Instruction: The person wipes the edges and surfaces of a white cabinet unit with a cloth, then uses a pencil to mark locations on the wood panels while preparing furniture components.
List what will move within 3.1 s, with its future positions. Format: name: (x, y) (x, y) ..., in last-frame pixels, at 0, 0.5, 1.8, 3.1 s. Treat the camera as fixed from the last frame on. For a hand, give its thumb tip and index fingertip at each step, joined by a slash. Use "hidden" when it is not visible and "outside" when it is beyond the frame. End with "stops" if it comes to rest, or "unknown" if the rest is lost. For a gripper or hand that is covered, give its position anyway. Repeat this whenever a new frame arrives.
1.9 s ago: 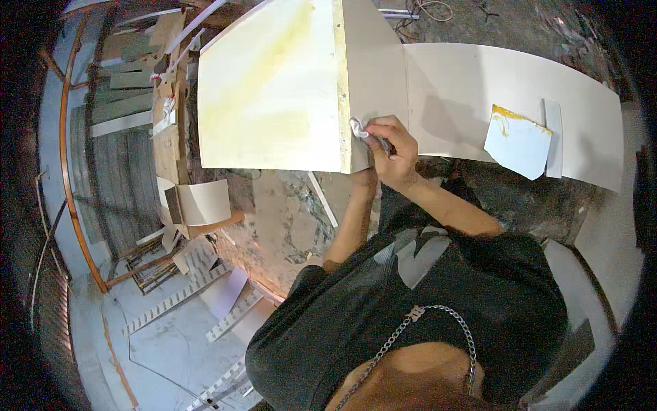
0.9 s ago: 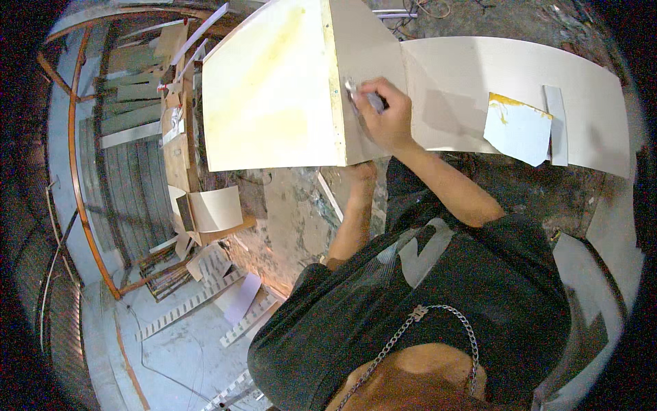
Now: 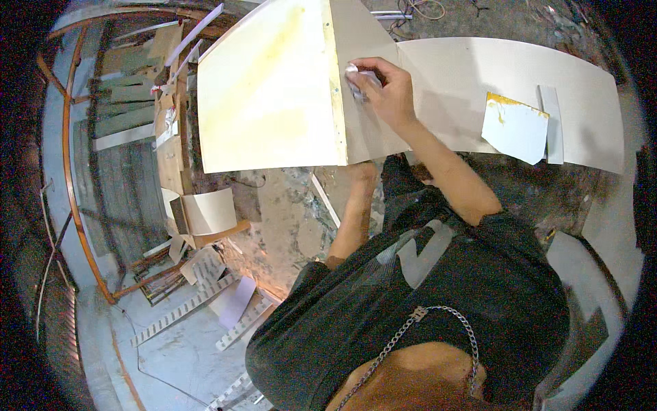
small white cloth: (354, 78) (356, 107) (374, 146) (385, 59)
left hand: (337, 144)/(338, 127) (344, 137)/(347, 123) (370, 120)/(382, 112) (341, 109)/(355, 94)
right hand: (352, 88)/(356, 80) (357, 114)/(358, 109) (372, 137)/(374, 130) (381, 59)/(385, 54)

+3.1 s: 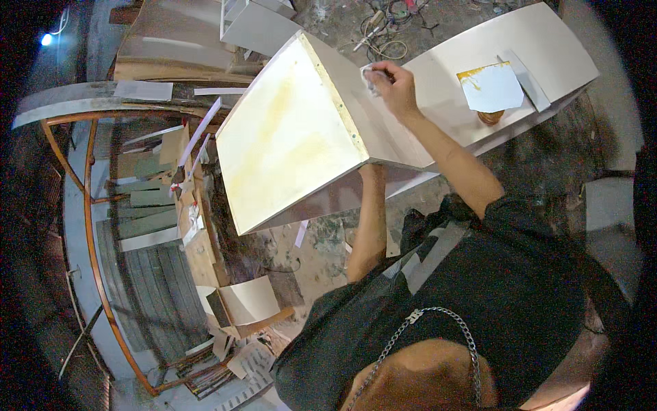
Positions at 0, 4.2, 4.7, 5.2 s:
small white cloth: (370, 78) (400, 170) (376, 131) (437, 176)
right hand: (366, 78)/(367, 75) (404, 170)/(399, 165) (381, 132)/(377, 126) (437, 175)/(436, 169)

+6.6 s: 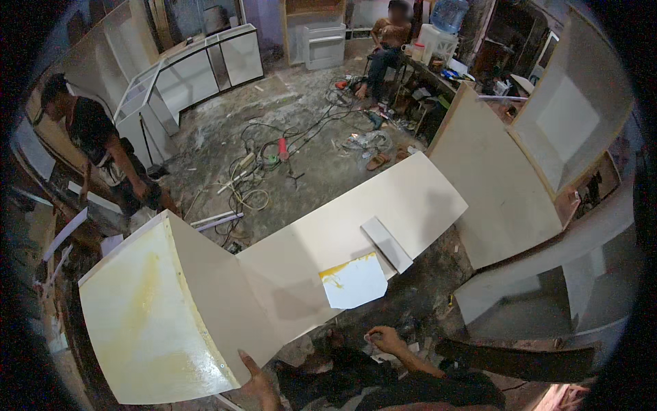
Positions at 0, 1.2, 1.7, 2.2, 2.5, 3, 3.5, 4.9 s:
small white cloth: (371, 338) (402, 353) (346, 347) (289, 290) (333, 325) (290, 310) (278, 311) (268, 317)
left hand: (251, 345)/(236, 341) outside (280, 384)/(273, 378) (284, 389)/(275, 383) (284, 393)/(279, 388) (283, 387)/(277, 382) (281, 359)/(264, 355) (261, 352)/(255, 352)
right hand: (366, 338)/(368, 335) (395, 354)/(398, 352) (343, 345)/(342, 342) (264, 296)/(262, 290) (307, 346)/(304, 342) (269, 324)/(262, 312) (280, 322)/(278, 311) (281, 328)/(270, 312)

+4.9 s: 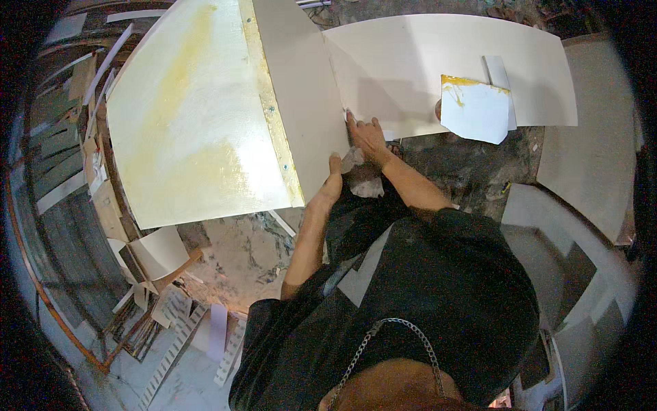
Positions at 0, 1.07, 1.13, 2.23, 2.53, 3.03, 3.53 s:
left hand: (334, 154)/(323, 153) (332, 155)/(324, 148) (332, 154)/(323, 149) (335, 168)/(325, 169) (337, 163)/(328, 158) (340, 157)/(325, 159) (328, 194)/(308, 174)
right hand: (355, 130)/(349, 109) (356, 131)/(347, 111) (360, 141)/(351, 120) (334, 58)/(328, 42) (356, 128)/(348, 110) (341, 74)/(334, 56) (374, 132)/(380, 124)

